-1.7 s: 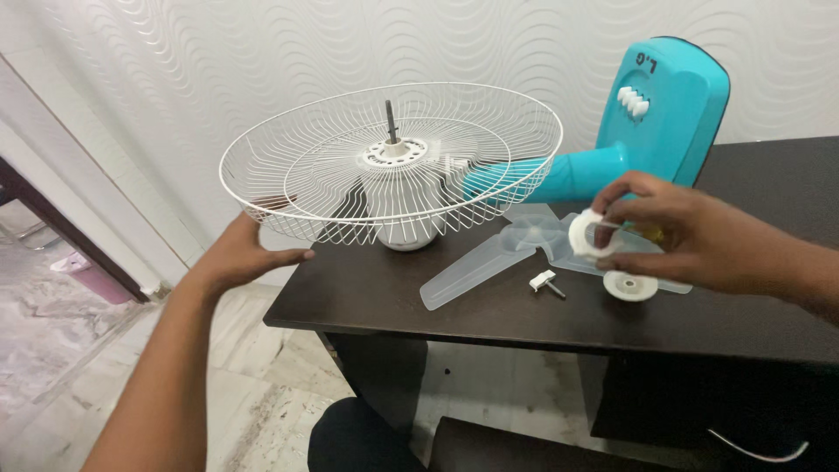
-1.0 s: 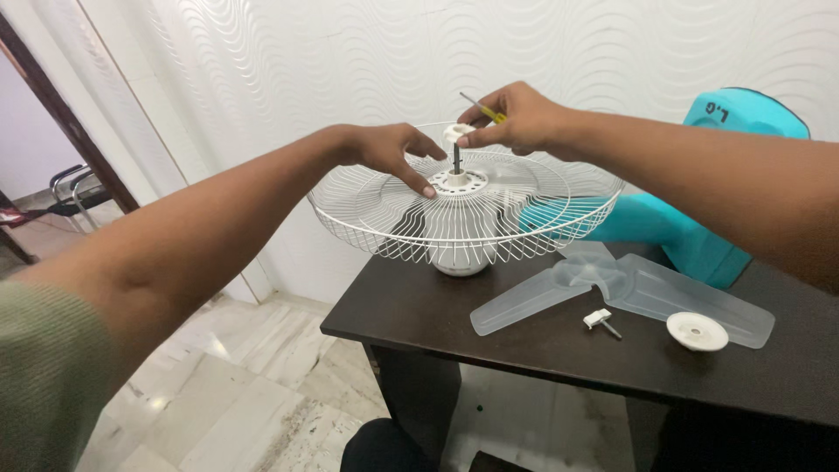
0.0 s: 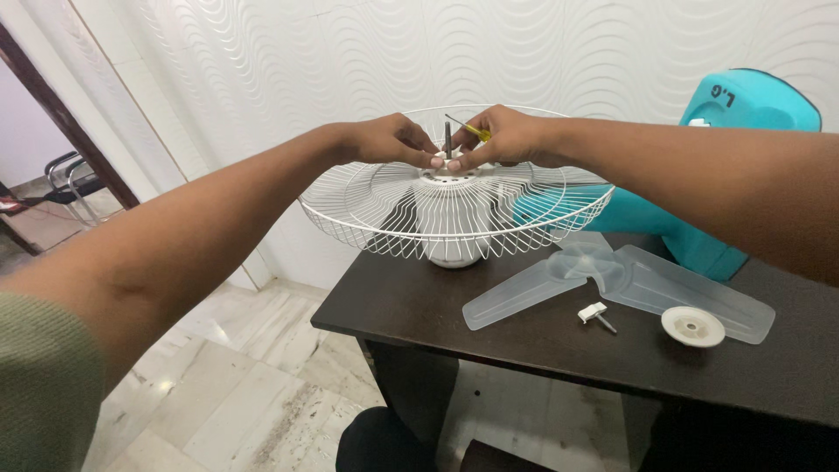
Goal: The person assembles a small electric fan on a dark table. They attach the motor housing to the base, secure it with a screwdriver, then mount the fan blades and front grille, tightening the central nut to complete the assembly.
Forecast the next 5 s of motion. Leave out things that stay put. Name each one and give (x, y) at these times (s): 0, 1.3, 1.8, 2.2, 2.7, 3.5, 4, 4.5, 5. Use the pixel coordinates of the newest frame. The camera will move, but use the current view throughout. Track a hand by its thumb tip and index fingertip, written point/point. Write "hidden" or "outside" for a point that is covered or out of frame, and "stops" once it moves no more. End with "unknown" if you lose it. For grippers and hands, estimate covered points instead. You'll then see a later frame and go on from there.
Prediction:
left hand: (437, 166)/(428, 153) (437, 174)/(432, 150) (431, 150)/(435, 149) (430, 144)/(442, 151) (440, 150)/(431, 144) (437, 162)/(433, 150) stops
right hand: (454, 173)/(452, 151) (460, 164)/(451, 152) (439, 157)/(474, 160) (458, 91)/(486, 145) (461, 98)/(470, 154) (460, 95)/(485, 144) (459, 105)/(466, 153) (462, 99)/(485, 151) (462, 102)/(464, 149)

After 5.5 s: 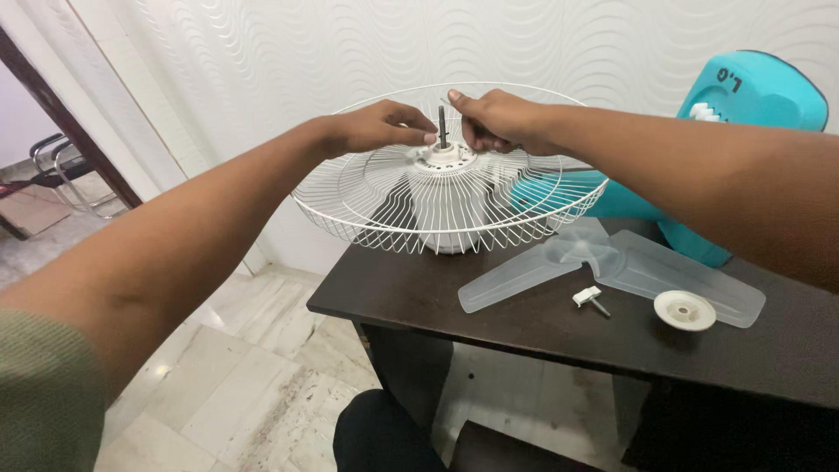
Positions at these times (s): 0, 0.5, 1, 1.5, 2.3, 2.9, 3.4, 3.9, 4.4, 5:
white plastic lock nut: (443, 153) (444, 154) (443, 155) (445, 152) (444, 161) (444, 157) (437, 155) (443, 157) (444, 157) (460, 157)
yellow-handled screwdriver: (473, 121) (472, 124) (463, 122) (456, 126) (446, 134) (450, 132) (457, 136) (463, 129) (474, 133) (706, 154)
left hand: (430, 148)/(428, 131) (429, 154)/(429, 135) (424, 156)/(431, 130) (430, 163)/(432, 111) (436, 168)/(431, 108) (423, 161)/(429, 107) (431, 148)/(424, 110) (441, 164)/(426, 114) (436, 166)/(432, 126) (448, 119)/(441, 72)
right hand: (447, 93)/(467, 147) (447, 96)/(453, 137) (446, 98)/(461, 149) (427, 108)/(437, 149) (425, 144)/(427, 147) (427, 162)/(455, 149) (454, 181)/(470, 150) (457, 173)/(457, 152) (471, 163)/(470, 155) (655, 174)/(664, 170)

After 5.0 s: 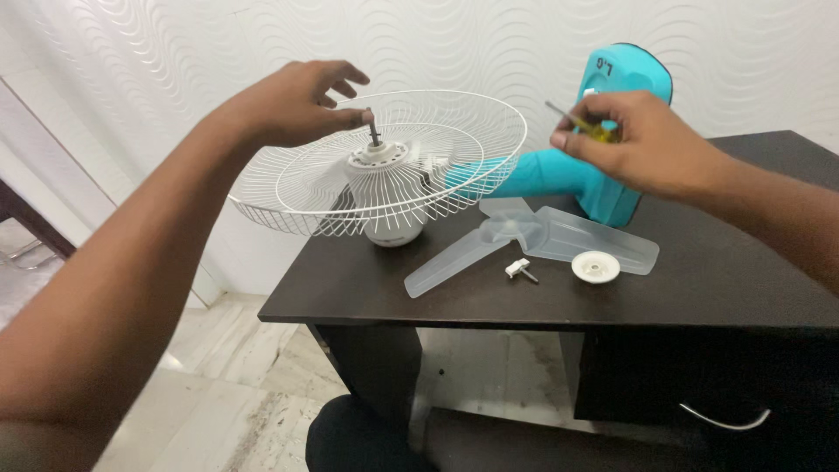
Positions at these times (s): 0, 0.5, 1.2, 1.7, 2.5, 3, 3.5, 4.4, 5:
yellow-handled screwdriver: (590, 128) (596, 255) (600, 275) (756, 280) (627, 178) (596, 213) (607, 189) (420, 88) (390, 61)
translucent fan blade: (515, 229) (515, 229) (511, 215) (597, 248) (359, 88) (369, 92) (374, 103) (369, 127) (369, 127)
white round blade cap: (595, 267) hidden hidden (774, 255) (609, 189) (582, 227) (585, 201) (421, 142) (383, 72)
left hand: (371, 119)/(361, 77) (531, 279)/(536, 251) (488, 239)/(478, 206) (549, 282)/(552, 236) (330, 100)/(346, 70) (345, 110)/(362, 84) (342, 122)/(368, 89) (203, 79)/(240, 103) (288, 111)/(274, 122)
right hand: (552, 149)/(563, 147) (587, 278)/(583, 251) (615, 287)/(585, 258) (723, 260)/(703, 212) (598, 203)/(596, 173) (564, 240)/(570, 221) (571, 212)/(595, 173) (396, 121)/(403, 128) (368, 88)/(380, 82)

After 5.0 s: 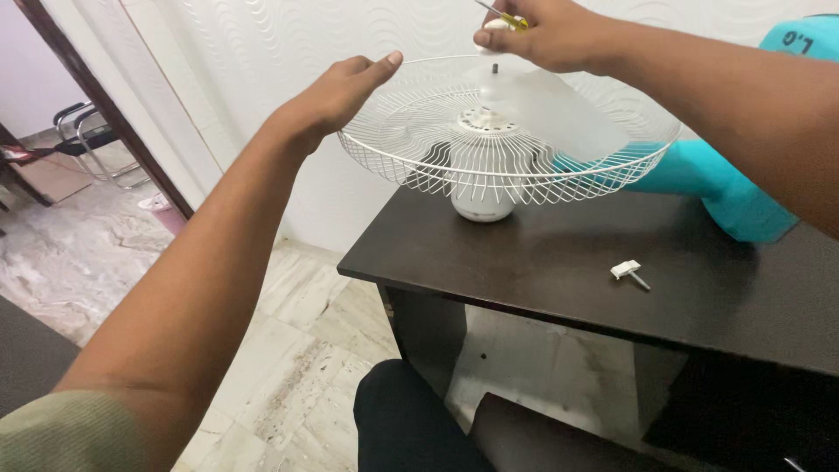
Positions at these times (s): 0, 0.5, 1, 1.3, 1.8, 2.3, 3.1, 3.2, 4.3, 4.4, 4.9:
yellow-handled screwdriver: (509, 18) (511, 15) (502, 30) (507, 28) (517, 32) (517, 27) (522, 28) (521, 24) (524, 33) (522, 26) (523, 16)
white round blade cap: (498, 30) (491, 55) (490, 66) stops
left hand: (393, 62)/(370, 73) (431, 87)/(404, 84) (453, 129)/(432, 88) (460, 121)/(432, 90) (490, 83)/(482, 62) (489, 85)/(483, 45) (488, 84)/(470, 68) (489, 85)/(471, 64) (487, 86)/(473, 55) stops
right hand: (480, 46)/(490, 42) (488, 44)/(499, 50) (488, 67)/(497, 52) (494, 76)/(482, 54) (489, 75)/(493, 42) (481, 50)/(501, 65) (509, 56)/(493, 34) (499, 59)/(494, 42) (482, 61)/(496, 60) (485, 42)/(502, 62) (503, 16)/(508, 63)

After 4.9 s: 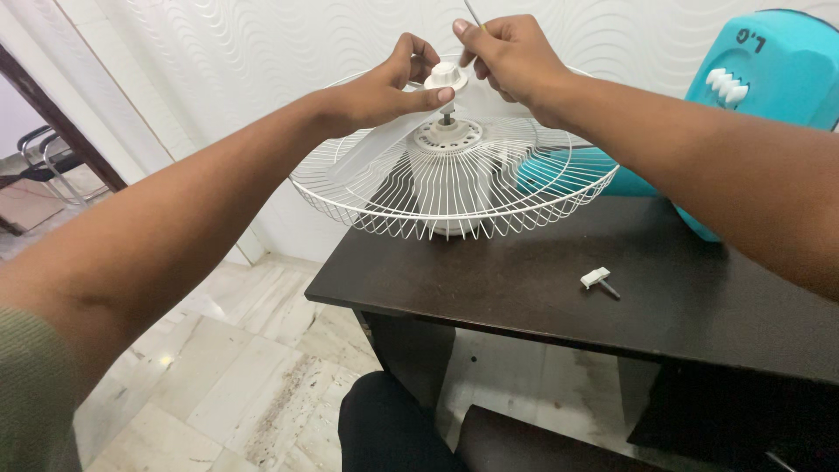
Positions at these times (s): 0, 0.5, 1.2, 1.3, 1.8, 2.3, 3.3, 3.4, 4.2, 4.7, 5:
yellow-handled screwdriver: (478, 24) (482, 38) (460, 46) (459, 45) (458, 37) (444, 38) (443, 41) (441, 41) (438, 37) (438, 40) (435, 49)
left hand: (448, 97)/(433, 63) (447, 98)/(434, 64) (444, 96)/(432, 61) (445, 96)/(432, 60) (444, 96)/(427, 55) (443, 97)/(421, 49) stops
right hand: (457, 25)/(468, 71) (437, 58)/(461, 72) (453, 84)/(450, 62) (452, 86)/(442, 61) (444, 81)/(455, 67) (449, 82)/(435, 66) (450, 87)/(434, 69) (448, 86)/(436, 66) (440, 82)/(453, 60) (443, 86)/(448, 55) (429, 83)/(450, 49)

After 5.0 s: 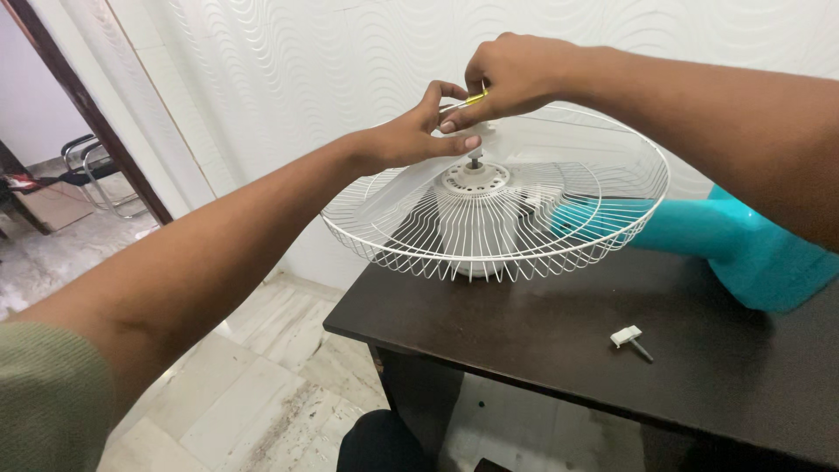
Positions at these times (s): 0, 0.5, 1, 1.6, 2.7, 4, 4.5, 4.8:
yellow-handled screwdriver: (473, 98) (475, 97) (479, 73) (479, 90) (471, 95) (476, 102) stops
right hand: (465, 129)/(487, 98) (469, 128)/(494, 103) (481, 118)/(475, 97) (488, 131)/(468, 110) (475, 129)/(472, 111) (479, 125)/(492, 107) (475, 131)/(488, 113) (480, 132)/(485, 109)

